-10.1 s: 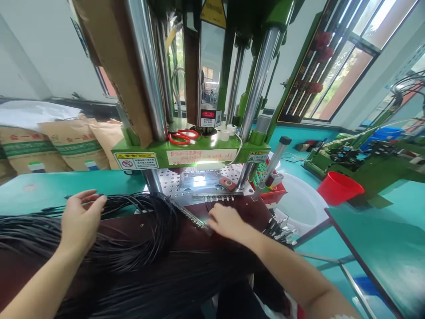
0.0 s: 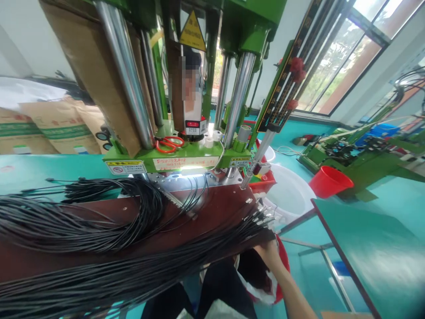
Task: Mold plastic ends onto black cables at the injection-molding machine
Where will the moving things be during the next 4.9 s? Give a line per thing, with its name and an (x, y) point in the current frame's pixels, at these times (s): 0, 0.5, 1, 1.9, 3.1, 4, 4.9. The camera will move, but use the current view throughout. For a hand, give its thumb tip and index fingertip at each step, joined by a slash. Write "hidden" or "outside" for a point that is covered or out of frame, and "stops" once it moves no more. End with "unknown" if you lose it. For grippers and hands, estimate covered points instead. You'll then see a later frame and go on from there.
small bunch of black cables with metal plugs: hidden hidden hidden hidden (229, 204) (254, 204) (255, 210)
large bundle of long straight black cables: (149, 268) (138, 280) (126, 279) (130, 266) (174, 260) stops
right hand: (254, 238)/(254, 234) (264, 254)/(262, 248) (224, 251)/(219, 214) (191, 219)/(202, 217) (248, 243)/(239, 237) (263, 211)/(262, 206) (275, 203)/(273, 200)

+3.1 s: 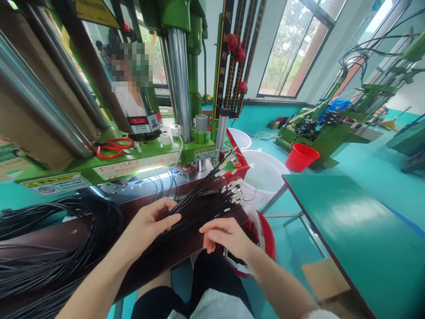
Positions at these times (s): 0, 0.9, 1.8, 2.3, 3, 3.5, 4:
small bunch of black cables with metal plugs: (189, 197) (216, 191) (218, 197) (223, 201) (234, 220) (218, 237) (200, 234)
left hand: (182, 214)/(178, 215) (211, 200)/(207, 206) (212, 204)/(210, 204) (213, 207)/(211, 207) (242, 235)/(238, 244) (225, 230)/(229, 240) (207, 225)/(209, 231)
right hand: (210, 230)/(202, 227) (224, 196)/(224, 191) (235, 185)/(234, 184) (244, 182)/(244, 182) (229, 207)/(222, 209) (204, 214)/(189, 215) (193, 205)/(184, 200)

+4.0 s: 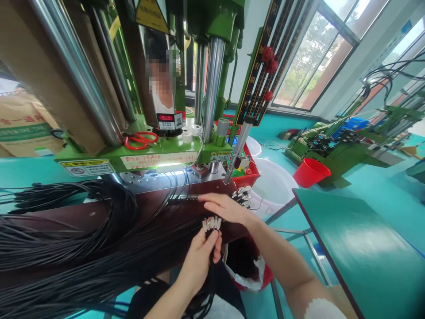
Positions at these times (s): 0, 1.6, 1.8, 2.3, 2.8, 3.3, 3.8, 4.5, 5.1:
slotted metal jig bar: (187, 198) (226, 203) (225, 203) (221, 203) (222, 204) (220, 206) (220, 206) (223, 203) (218, 208)
small bunch of black cables with metal plugs: (211, 237) (207, 221) (214, 226) (213, 226) (213, 225) (212, 228) (212, 226) (211, 225) (208, 229)
left hand: (220, 230)/(220, 236) (220, 216)/(218, 219) (226, 223)/(222, 227) (221, 219)/(219, 224) (221, 220)/(217, 225) (215, 215)/(214, 220) (216, 215)/(213, 220) (200, 201)/(200, 210) (208, 206)/(208, 216)
right hand: (207, 207)/(198, 200) (236, 215)/(230, 205) (236, 215)/(229, 205) (233, 218)/(227, 207) (234, 219)/(227, 208) (232, 220)/(226, 209) (233, 221)/(227, 210) (235, 219)/(229, 208) (231, 223)/(225, 212)

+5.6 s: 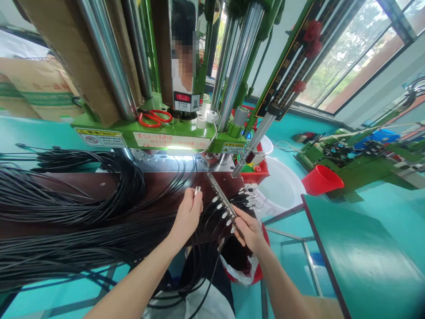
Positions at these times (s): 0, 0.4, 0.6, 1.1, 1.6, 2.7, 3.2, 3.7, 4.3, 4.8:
slotted metal jig bar: (224, 200) (218, 201) (215, 203) (238, 205) (279, 222) (199, 192) stops
small bunch of black cables: (181, 175) (181, 175) (181, 175) (181, 175) (181, 175) (179, 172) (183, 168) (184, 170) (184, 167) (183, 165)
small bunch of black cables with metal plugs: (211, 220) (207, 221) (205, 222) (223, 219) (250, 227) (210, 208) stops
left hand: (202, 193)/(202, 200) (207, 200)/(205, 204) (204, 201)/(202, 206) (199, 188)/(201, 197) (259, 196)/(263, 197) (184, 163)/(181, 161) (186, 159)/(186, 161) (184, 161)/(184, 162) (188, 155)/(193, 158) (181, 150)/(189, 149)
right hand: (236, 217)/(230, 205) (234, 219)/(227, 208) (232, 223)/(224, 209) (252, 228)/(247, 214) (274, 252)/(277, 235) (214, 181)/(205, 179) unknown

